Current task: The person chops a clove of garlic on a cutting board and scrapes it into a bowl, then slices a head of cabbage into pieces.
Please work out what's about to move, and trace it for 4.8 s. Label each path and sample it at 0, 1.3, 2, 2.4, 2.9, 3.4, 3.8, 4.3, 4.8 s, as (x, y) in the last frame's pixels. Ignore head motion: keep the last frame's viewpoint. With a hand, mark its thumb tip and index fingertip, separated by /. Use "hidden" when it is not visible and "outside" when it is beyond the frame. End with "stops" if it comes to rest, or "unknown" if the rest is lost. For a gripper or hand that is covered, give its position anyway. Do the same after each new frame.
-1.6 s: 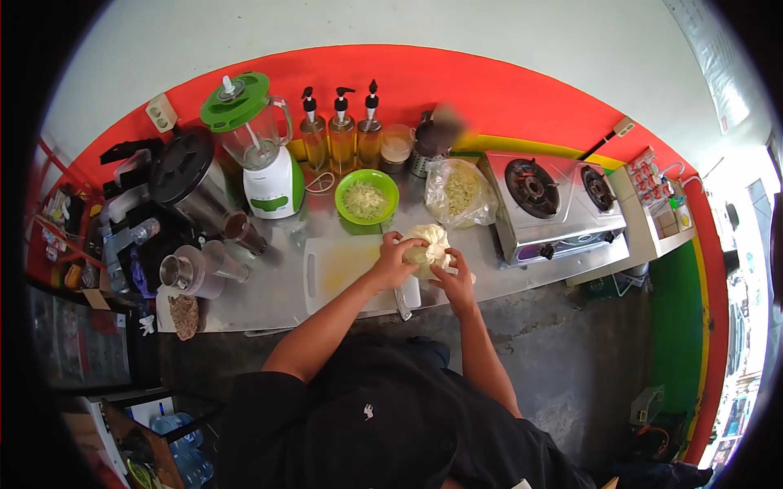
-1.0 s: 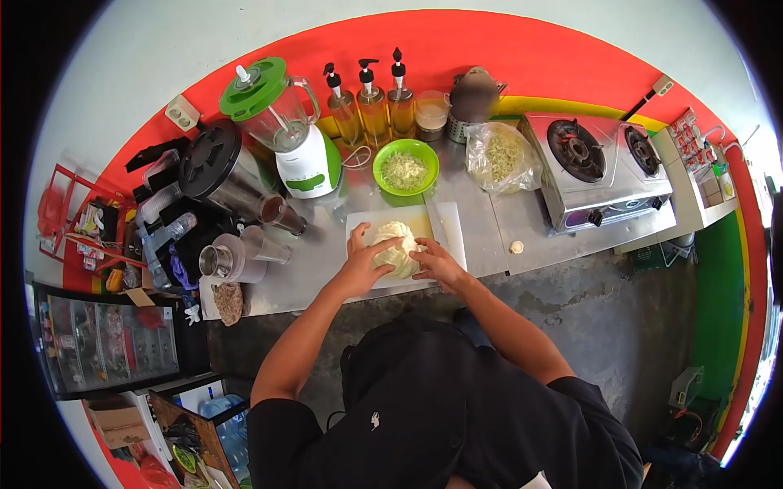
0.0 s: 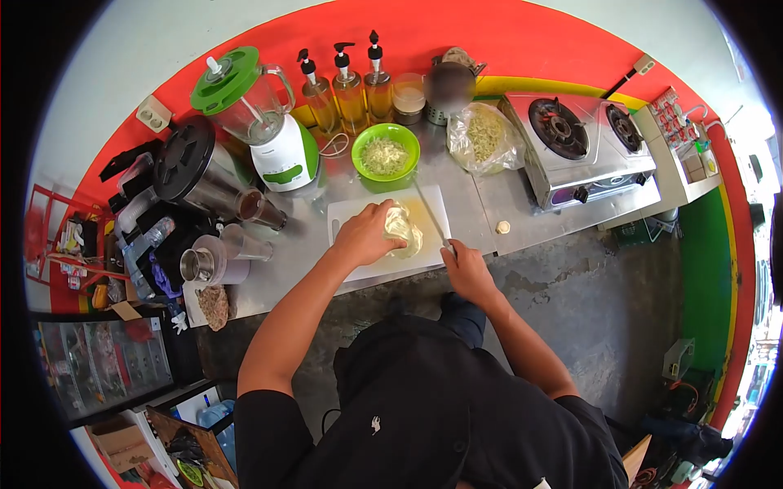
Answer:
kitchen knife: (436, 222) (418, 225) (417, 229) (413, 225) (410, 230) (412, 230) (411, 226) (419, 229) (430, 233)
right hand: (446, 248)/(448, 242) (453, 279)/(440, 240) (445, 279)/(433, 239) (427, 270)/(422, 237) (429, 276)/(421, 241) (435, 273)/(423, 237) (435, 267)/(422, 234) (437, 274)/(430, 240) (450, 274)/(442, 240)

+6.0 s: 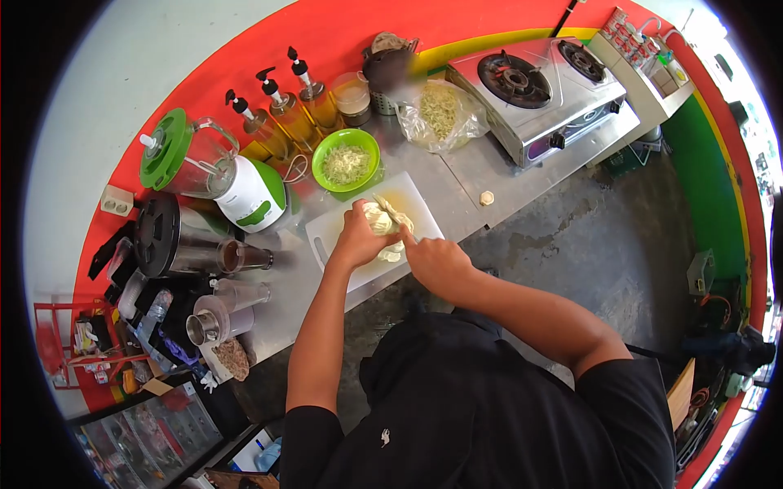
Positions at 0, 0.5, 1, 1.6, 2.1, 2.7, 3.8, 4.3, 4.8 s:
head of cabbage: (383, 229) (378, 232) (377, 231) (378, 225) (375, 227) (378, 229) (376, 234) (372, 243) (370, 241)
kitchen knife: (395, 224) (392, 222) (388, 221) (391, 216) (389, 218) (386, 215) (402, 194) (408, 200) (458, 194)
cabbage leaf piece: hidden hidden hidden (395, 209) (395, 209) (395, 209) (392, 209) (394, 210) (441, 199)
left hand: (398, 235)/(366, 199) (395, 246)/(365, 204) (392, 244)/(361, 204) (397, 241)/(369, 201) (392, 242)/(364, 201) (393, 241)/(363, 205) (392, 253)/(358, 213) (384, 258)/(349, 228) (385, 262)/(348, 230)
right hand: (422, 254)/(407, 222) (425, 258)/(409, 223) (421, 266)/(410, 227) (415, 244)/(400, 212) (418, 245)/(399, 215) (422, 237)/(395, 210) (389, 218)/(395, 211) (392, 213)/(394, 222) (443, 199)/(444, 208)

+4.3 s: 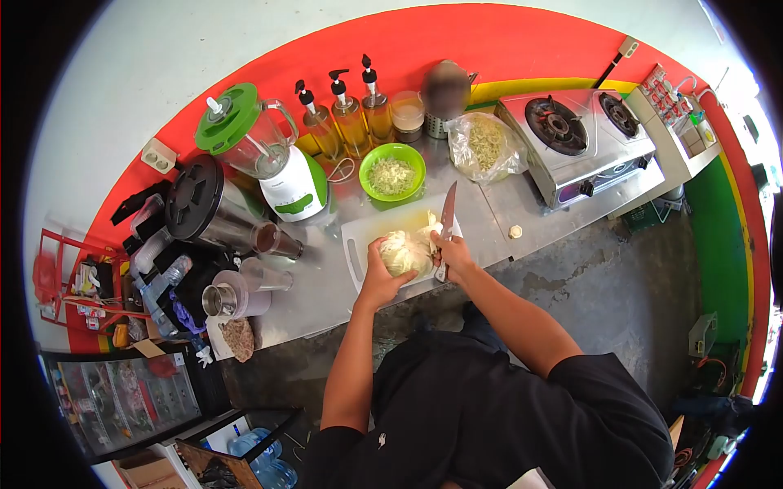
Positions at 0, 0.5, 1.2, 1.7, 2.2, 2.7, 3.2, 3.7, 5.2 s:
head of cabbage: (405, 254) (405, 252) (497, 214) stops
kitchen knife: (447, 220) (493, 222) (555, 239) (545, 237) (486, 222) (465, 223) (396, 242) (458, 239) (447, 250)
cabbage leaf piece: (432, 227) (477, 225) (535, 244) (525, 249) (474, 243) (456, 242) (403, 250) (390, 253) (390, 253)
left hand: (416, 269)/(387, 236) (417, 273)/(387, 237) (506, 231)/(486, 196) (474, 229)/(460, 200) (454, 250)/(456, 235) (431, 248)/(426, 238) (391, 253)/(380, 246) (434, 248)/(432, 235) (430, 242)/(433, 241)
right hand: (430, 229)/(430, 238) (479, 225)/(477, 233) (539, 246)/(538, 250) (526, 255)/(526, 256) (472, 252)/(477, 250) (453, 253)/(467, 241) (416, 266)/(418, 255) (466, 265)/(474, 264) (451, 274)/(457, 269)

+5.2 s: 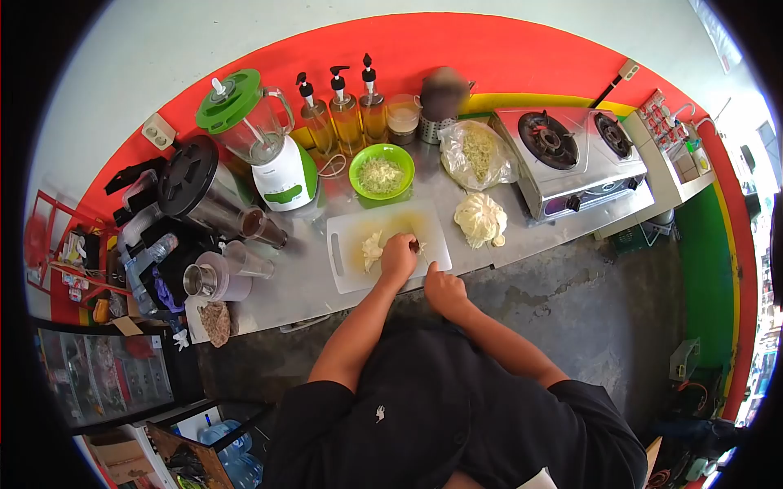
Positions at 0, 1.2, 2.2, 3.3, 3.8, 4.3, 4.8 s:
kitchen knife: (428, 252) (424, 251) (419, 245) (417, 249) (416, 243) (412, 240) (411, 237)

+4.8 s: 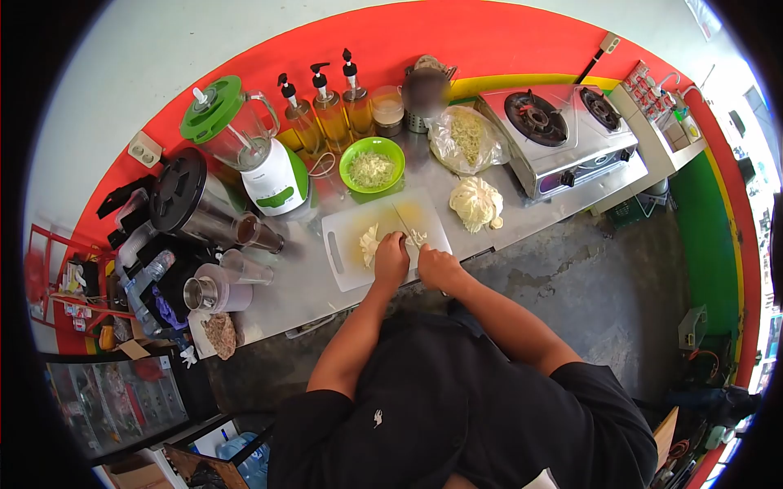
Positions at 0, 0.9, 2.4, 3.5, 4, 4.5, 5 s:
cabbage leaf piece: (368, 243) (368, 243) (368, 243) (373, 239) (389, 247) (383, 250) (383, 252)
left hand: (403, 237)/(403, 235) (403, 239)/(401, 236) (402, 241)/(402, 241) (384, 248)/(381, 237) (388, 266)/(390, 245) stops
right hand: (427, 263)/(429, 255) (424, 265)/(428, 258) (418, 264)/(421, 256) (426, 261)/(438, 261) (413, 266)/(426, 264) (406, 264)/(418, 260) (401, 264)/(414, 260)

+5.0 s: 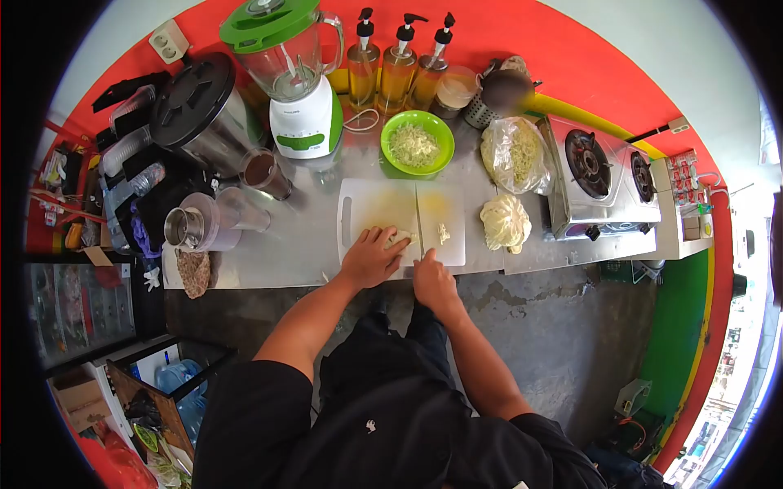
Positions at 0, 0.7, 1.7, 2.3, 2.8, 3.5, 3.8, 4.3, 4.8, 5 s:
kitchen knife: (420, 225) (418, 224) (412, 232) (413, 222) (411, 235) (410, 225) (407, 224) (406, 228) (406, 234) (406, 227)

